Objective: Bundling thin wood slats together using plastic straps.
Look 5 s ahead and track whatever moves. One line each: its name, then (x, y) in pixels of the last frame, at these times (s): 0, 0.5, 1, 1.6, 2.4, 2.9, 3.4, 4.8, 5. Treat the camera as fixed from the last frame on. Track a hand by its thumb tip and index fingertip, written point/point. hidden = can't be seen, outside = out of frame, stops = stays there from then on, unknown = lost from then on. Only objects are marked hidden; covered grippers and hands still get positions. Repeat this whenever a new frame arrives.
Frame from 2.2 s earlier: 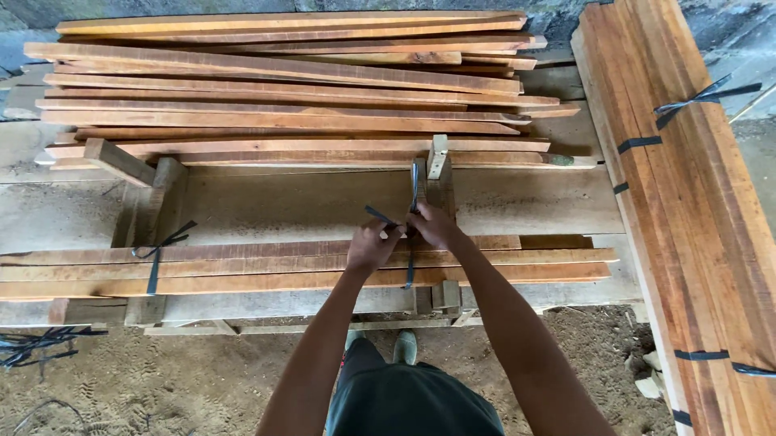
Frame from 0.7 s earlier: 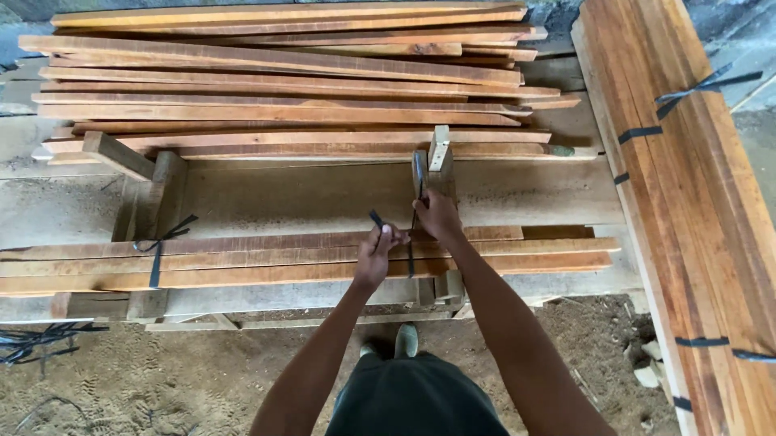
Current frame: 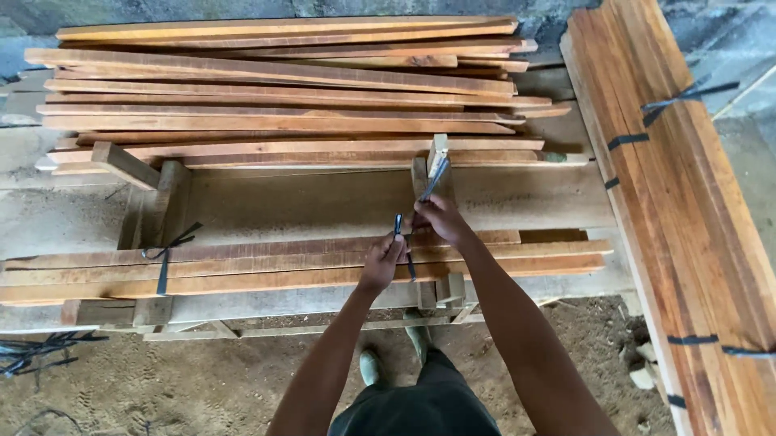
left hand: (400, 235)/(404, 257) (397, 216)/(410, 233) (413, 235)/(416, 261) (396, 236)/(401, 262) (387, 223)/(396, 242) (398, 228)/(394, 247) (401, 233)/(396, 252) (389, 230)/(401, 241) (396, 231)/(399, 245)
right hand: (408, 203)/(410, 204) (412, 192)/(410, 201) (410, 183)/(411, 197) (389, 195)/(394, 211) (399, 193)/(406, 210) (394, 193)/(397, 207) (386, 203)/(394, 212) (386, 196)/(396, 210) (399, 191)/(405, 209)

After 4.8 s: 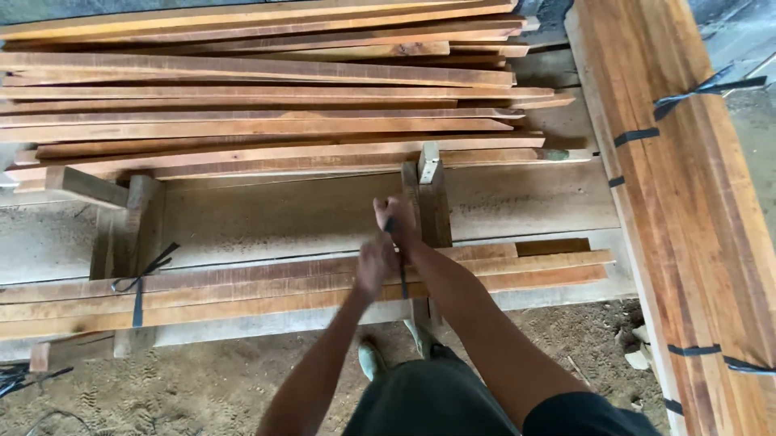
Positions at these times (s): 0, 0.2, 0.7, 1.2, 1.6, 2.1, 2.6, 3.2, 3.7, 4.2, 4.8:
left hand: (379, 242)/(392, 252) (385, 245)/(389, 260) (385, 245)/(391, 268) (382, 236)/(387, 258) (390, 247)/(390, 272) (395, 245)/(398, 271) (401, 231)/(392, 244) (384, 215)/(386, 226) (377, 257)/(369, 246) (392, 247)/(389, 249) (404, 243)/(396, 252)
right hand: (376, 201)/(387, 215) (389, 197)/(396, 216) (364, 213)/(377, 223) (374, 202)/(383, 214) (379, 202)/(390, 219) (370, 209)/(383, 219) (426, 209)/(428, 224) (402, 264)/(412, 279) (407, 266)/(411, 269) (403, 270)/(414, 273) (423, 247)/(419, 256)

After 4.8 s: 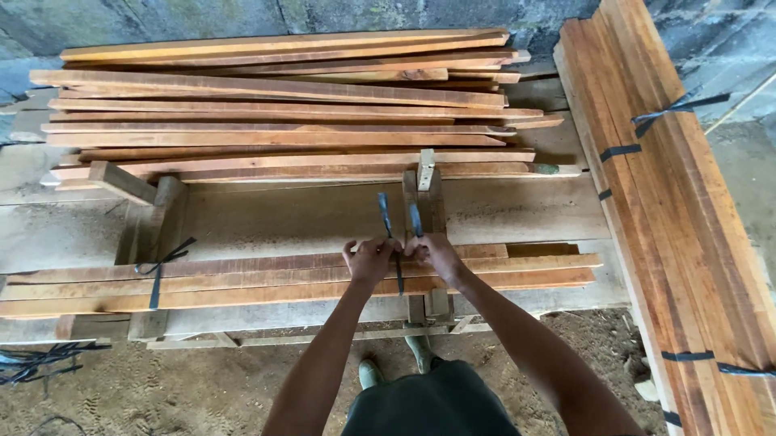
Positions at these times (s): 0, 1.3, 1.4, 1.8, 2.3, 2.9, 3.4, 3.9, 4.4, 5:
left hand: (397, 239)/(390, 248) (395, 251)/(391, 243) (395, 253)/(391, 242) (400, 249)/(390, 244) (393, 254)/(377, 248) (395, 251)/(377, 252) (390, 252)/(393, 246) (394, 249)/(391, 244) (392, 259)/(386, 261) (393, 250)/(390, 257)
right hand: (413, 240)/(409, 249) (390, 249)/(395, 228) (393, 253)/(393, 238) (392, 254)/(392, 242) (395, 253)/(399, 245) (394, 251)/(392, 247) (395, 247)/(394, 245) (398, 241)/(398, 247) (401, 237)/(403, 236) (396, 226)/(406, 234)

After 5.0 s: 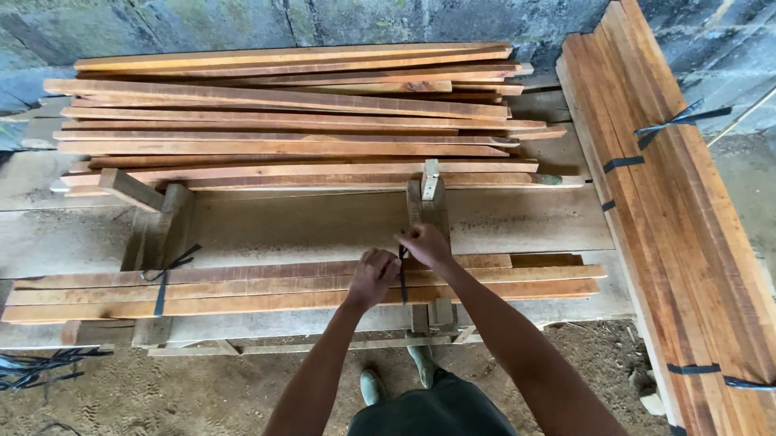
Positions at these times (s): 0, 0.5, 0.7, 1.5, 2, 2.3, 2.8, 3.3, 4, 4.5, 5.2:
bundle of thin wood slats: (303, 286) (303, 286) (303, 286) (300, 290) (297, 286) (296, 282) (301, 283) (277, 289) (279, 289) (283, 252) (290, 254)
left hand: (398, 260)/(394, 267) (397, 260)/(388, 274) (396, 261)/(387, 272) (306, 260)/(299, 255) (309, 260)/(305, 261) (309, 257)/(305, 260) (314, 270)/(308, 253) (220, 318)/(208, 269) (222, 304)/(218, 264) (226, 241)/(216, 219) (286, 280)/(275, 233)
right hand: (401, 235)/(410, 244) (393, 231)/(398, 233) (394, 231)/(399, 235) (367, 267)/(379, 258) (363, 264)/(379, 259) (366, 264)/(383, 261) (369, 264)/(383, 259) (350, 308)/(355, 260) (339, 304)/(358, 256) (341, 241)/(361, 220) (287, 289)/(277, 232)

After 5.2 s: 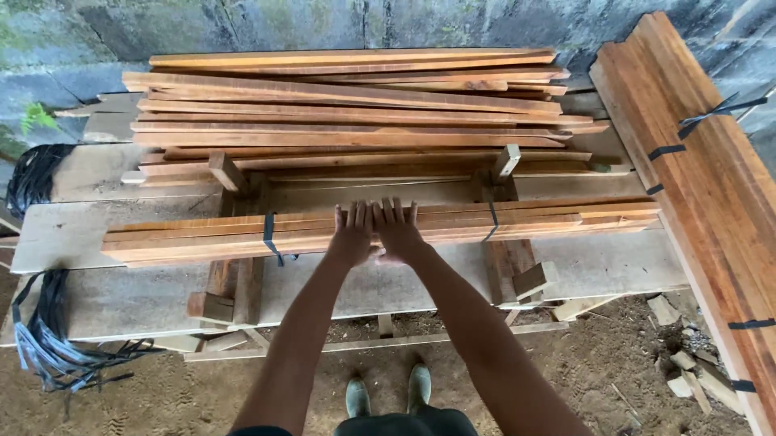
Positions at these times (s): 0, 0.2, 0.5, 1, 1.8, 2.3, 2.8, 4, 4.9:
left hand: (375, 252)/(368, 207) (355, 238)/(364, 204) (306, 251)/(304, 211) (304, 247)/(301, 212) (316, 245)/(303, 213) (445, 245)/(436, 211) (449, 239)/(443, 205) (452, 237)/(432, 208) (465, 237)/(440, 211)
right hand: (380, 260)/(374, 204) (407, 242)/(386, 205) (465, 242)/(464, 201) (466, 244)/(467, 205) (460, 236)/(464, 208) (463, 239)/(460, 205) (539, 232)/(541, 204) (557, 229)/(550, 199) (541, 230)/(546, 205)

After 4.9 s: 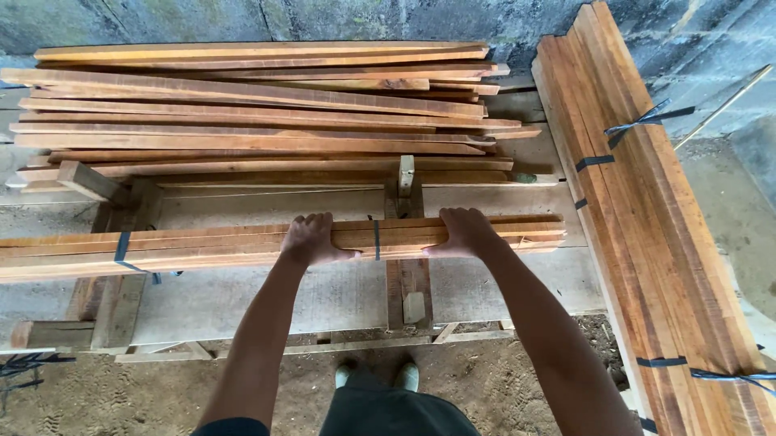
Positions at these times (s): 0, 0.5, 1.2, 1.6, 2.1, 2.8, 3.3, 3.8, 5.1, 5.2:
bundle of thin wood slats: (261, 245) (262, 246) (272, 247) (272, 247) (271, 247) (263, 251) (264, 248) (259, 254) (209, 263) (200, 262)
left hand: (353, 259)/(327, 230) (354, 259)/(329, 230) (357, 262)/(336, 231) (273, 256)/(262, 234) (233, 266)/(207, 231) (234, 268)/(204, 234) (233, 267)/(211, 230) (164, 278)/(168, 237) (11, 247)/(26, 245) outside/(11, 244)
right hand: (429, 256)/(443, 225) (396, 259)/(418, 227) (353, 267)/(358, 228) (339, 264)/(355, 226) (281, 266)/(312, 232) (277, 271)/(308, 237) (281, 267)/(307, 234) (205, 275)/(227, 242) (134, 278)/(161, 242) (131, 279)/(160, 241)

